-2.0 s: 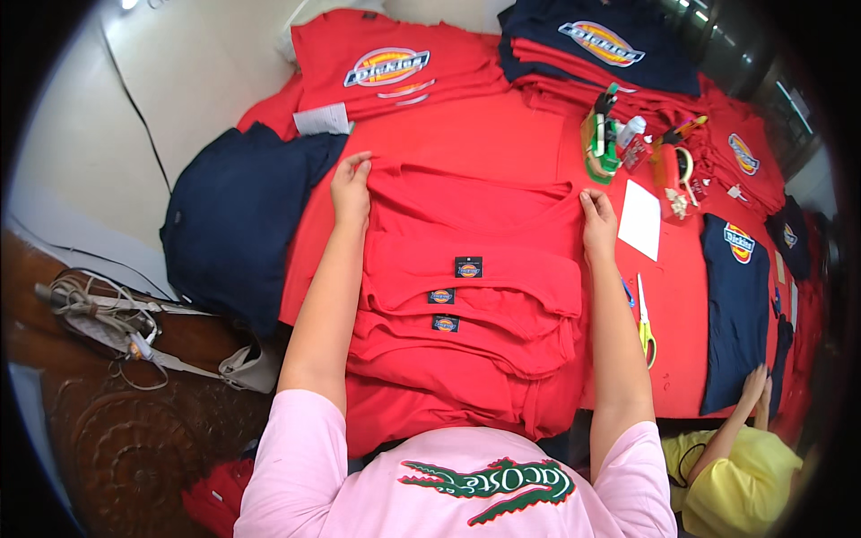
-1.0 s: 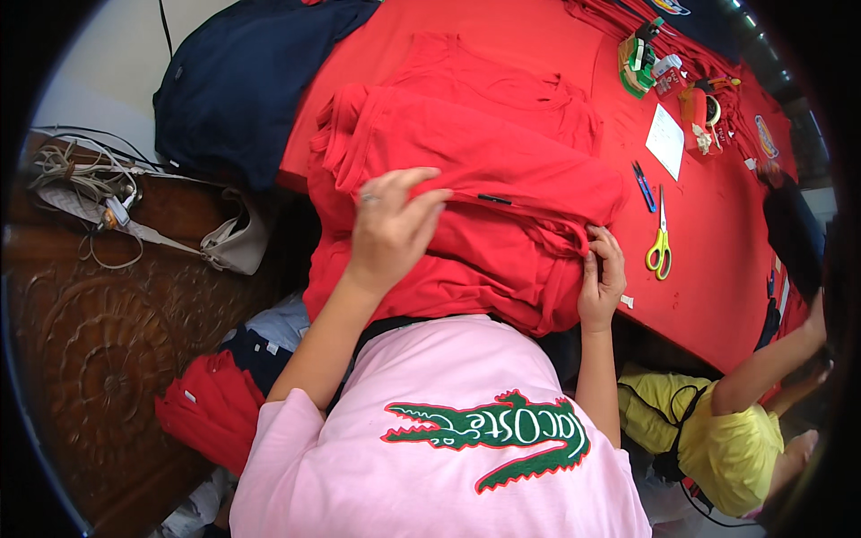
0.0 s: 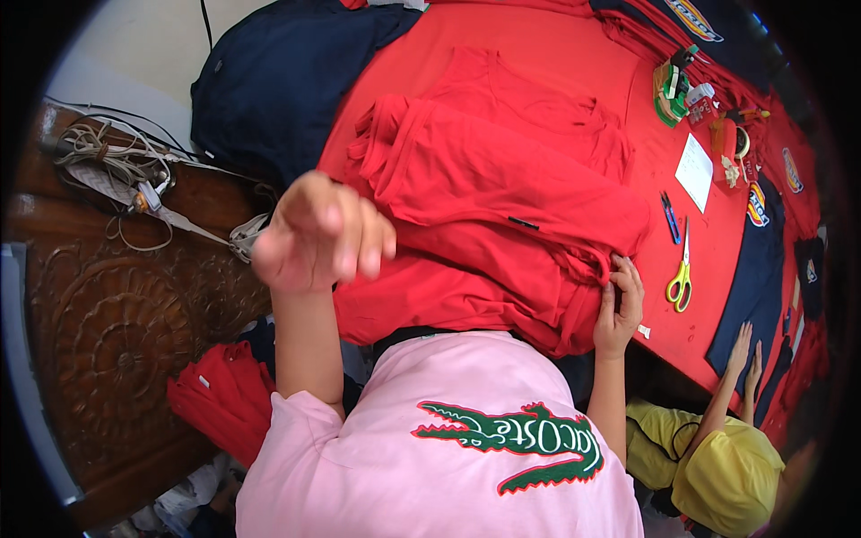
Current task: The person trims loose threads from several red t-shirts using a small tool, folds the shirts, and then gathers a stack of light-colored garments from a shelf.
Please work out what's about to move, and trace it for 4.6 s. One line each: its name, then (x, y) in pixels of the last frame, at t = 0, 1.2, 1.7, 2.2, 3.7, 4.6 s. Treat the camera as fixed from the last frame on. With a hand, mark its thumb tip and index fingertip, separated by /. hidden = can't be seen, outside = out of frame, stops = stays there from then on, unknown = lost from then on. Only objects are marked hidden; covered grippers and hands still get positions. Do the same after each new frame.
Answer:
blue thread snips: (670, 218) (664, 159) (664, 149) (664, 138) (645, 302) (657, 295)
red tank top: (525, 108) (525, 108) (551, 109) (543, 92) (517, 193) (500, 183)
left hand: (248, 242)/(324, 220) (505, 31)/(494, 29) (479, 84)/(448, 73) (423, 32)/(418, 30) (368, 202)/(373, 202) (370, 201)/(376, 198)
right hand: (609, 282)/(609, 275) (666, 140)/(655, 144) (616, 123)/(617, 123) (657, 121)/(657, 131) (616, 292)/(621, 280) (633, 285)/(632, 275)

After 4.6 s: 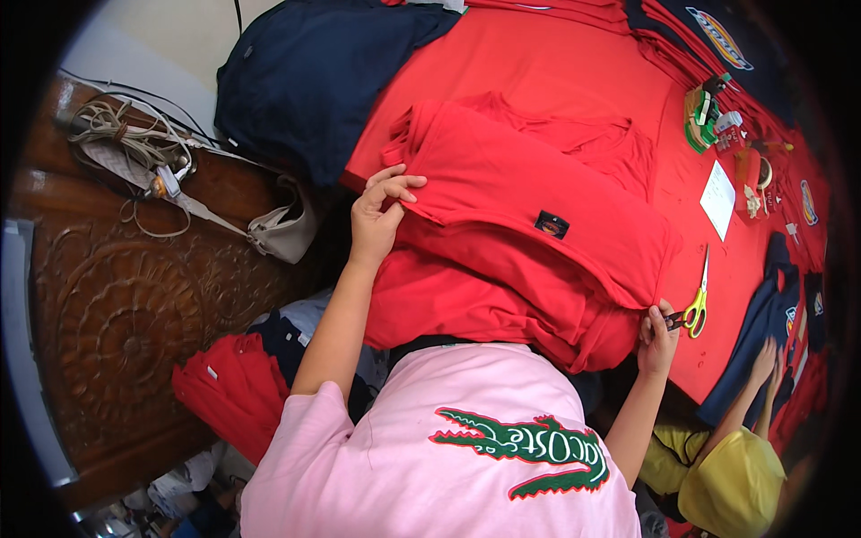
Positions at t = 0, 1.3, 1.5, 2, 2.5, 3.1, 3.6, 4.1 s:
blue thread snips: (674, 320) (699, 190) (699, 173) (692, 161) (693, 163) (717, 176) (649, 339) (656, 331)
red tank top: (538, 199) (569, 164) (569, 164) (569, 164) (569, 164) (569, 164) hidden hidden
red tank top: (572, 137) (568, 135) (563, 140) (561, 129) (564, 130) (580, 114) (532, 210) (530, 204)
left hand: (403, 204)/(410, 201) (510, 80)/(495, 61) (500, 72)/(492, 67) (484, 39)/(477, 40) (487, 43)/(478, 42) (481, 41)/(469, 38) (397, 240)/(397, 234) (400, 237)/(397, 231)
right hand: (652, 308)/(652, 298) (647, 143)/(651, 144) (688, 160)/(688, 161) (676, 145)/(678, 149) (677, 146)/(679, 150) (697, 160)/(700, 164) (634, 326)/(640, 326) (636, 317)/(645, 316)

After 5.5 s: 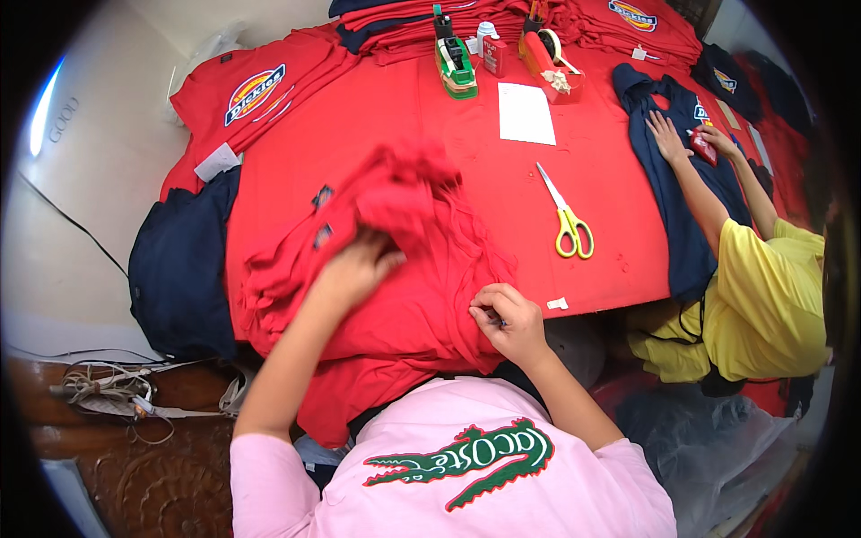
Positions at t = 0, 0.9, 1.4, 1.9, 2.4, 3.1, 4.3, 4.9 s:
blue thread snips: (494, 317) (462, 294) (454, 316) (478, 291) (521, 267) (471, 301) (428, 317) (434, 329)
stack of red tank tops: (383, 276) (371, 235) (361, 251) (361, 242) (358, 232) (363, 231) (361, 232) (346, 249)
left hand: (401, 262)/(387, 235) (313, 131)/(339, 117) (284, 153)/(320, 131) (273, 160)/(302, 127) (277, 152)/(310, 124) (263, 164)/(303, 127) (291, 170)/(295, 163) (282, 181)/(299, 163)
right hand: (475, 310)/(482, 306) (447, 291)/(447, 261) (451, 308)/(440, 296) (456, 279)/(466, 275) (503, 251)/(500, 263) (446, 293)/(454, 287) (430, 308)/(406, 288) (431, 322)/(410, 308)

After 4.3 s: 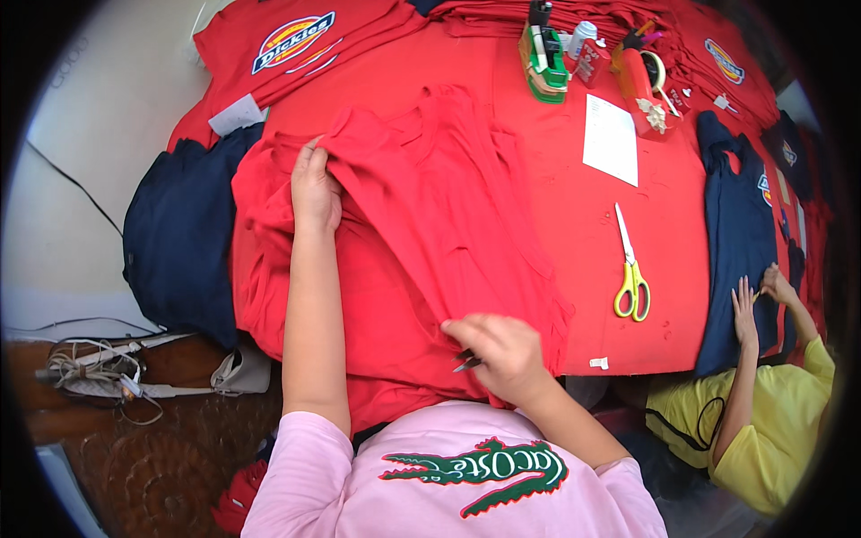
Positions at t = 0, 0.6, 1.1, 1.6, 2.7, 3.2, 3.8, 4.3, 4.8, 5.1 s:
blue thread snips: (468, 360) (468, 368) (483, 358) (555, 294) (477, 365) (565, 288) (456, 377) (498, 342) (471, 377) (504, 359)
stack of red tank tops: (404, 242) (382, 257) (385, 255) (410, 251) (390, 266) (410, 255) (393, 256) (379, 264) (383, 262) (390, 263)
left hand: (323, 143)/(329, 134) (310, 153)/(335, 136) (340, 161)/(335, 130) (482, 137)/(440, 117) (326, 175)/(325, 151) (469, 107)/(443, 96) (321, 157)/(329, 148) (320, 167)/(331, 155) (319, 165)/(330, 153) (308, 173)/(300, 150)
right hand: (469, 346)/(451, 326) (465, 357)/(447, 342) (475, 335)/(467, 318) (538, 286)/(551, 279) (458, 358)/(454, 345) (540, 283)/(556, 267) (461, 366)/(441, 349) (479, 334)/(479, 315) (467, 362)/(457, 350) (483, 339)/(484, 321)

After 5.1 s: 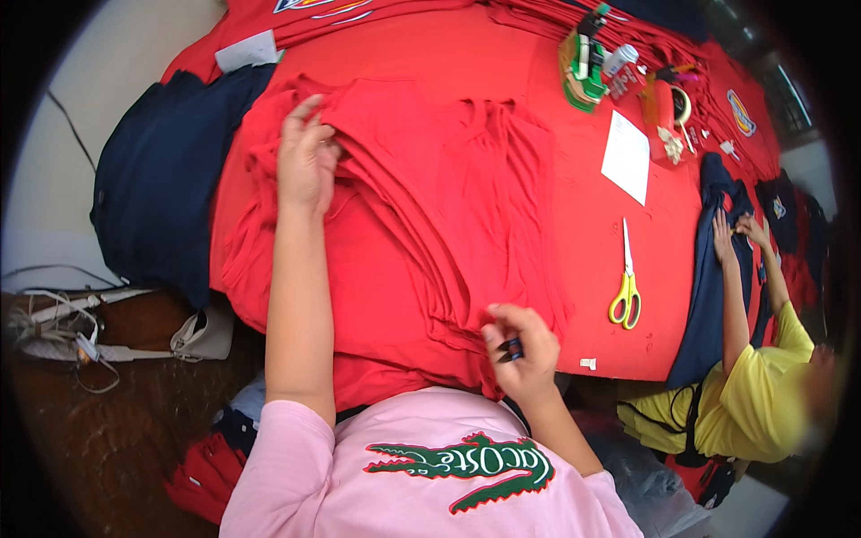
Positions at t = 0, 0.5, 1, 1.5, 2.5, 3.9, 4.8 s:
blue thread snips: (510, 350) (519, 332) (530, 376) (483, 394) (561, 337) (572, 326) (508, 382)
stack of red tank tops: (404, 235) (417, 237) (426, 244) (387, 252) (441, 244) (442, 237) (404, 257)
left hand: (323, 124)/(318, 97) (498, 135)/(476, 113) (359, 86)/(367, 89) (326, 131)/(343, 133) (517, 138)/(503, 126) (525, 120)/(536, 108) (321, 177)/(332, 173)
right hand: (489, 328)/(496, 309) (504, 321)/(519, 320) (512, 353)/(524, 348) (468, 363)/(464, 351) (538, 331)/(558, 322) (553, 320)/(571, 316) (486, 367)/(493, 347)

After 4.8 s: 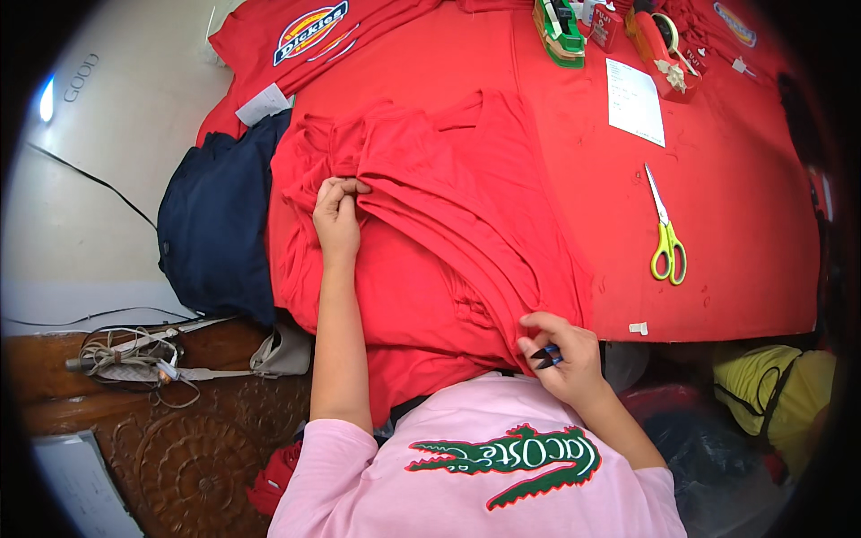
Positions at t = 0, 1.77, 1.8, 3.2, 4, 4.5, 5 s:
blue thread snips: (546, 356) (536, 330) (549, 310) (525, 378) (535, 373) hidden hidden
stack of red tank tops: (430, 249) (448, 237) (447, 239) (410, 261) (399, 251) (397, 248) (377, 268)
left hand: (351, 195)/(359, 189) (367, 151)/(367, 155) (377, 153)/(371, 157) (351, 139)/(341, 149) (358, 140)/(347, 151) (399, 279)/(381, 242) (324, 296)/(316, 286)
right hand: (523, 344)/(526, 322) (518, 314)/(525, 310) (523, 308)/(528, 303) (504, 353)/(511, 352) (519, 349)/(509, 346) (515, 262)/(478, 232) (387, 243)/(385, 250)

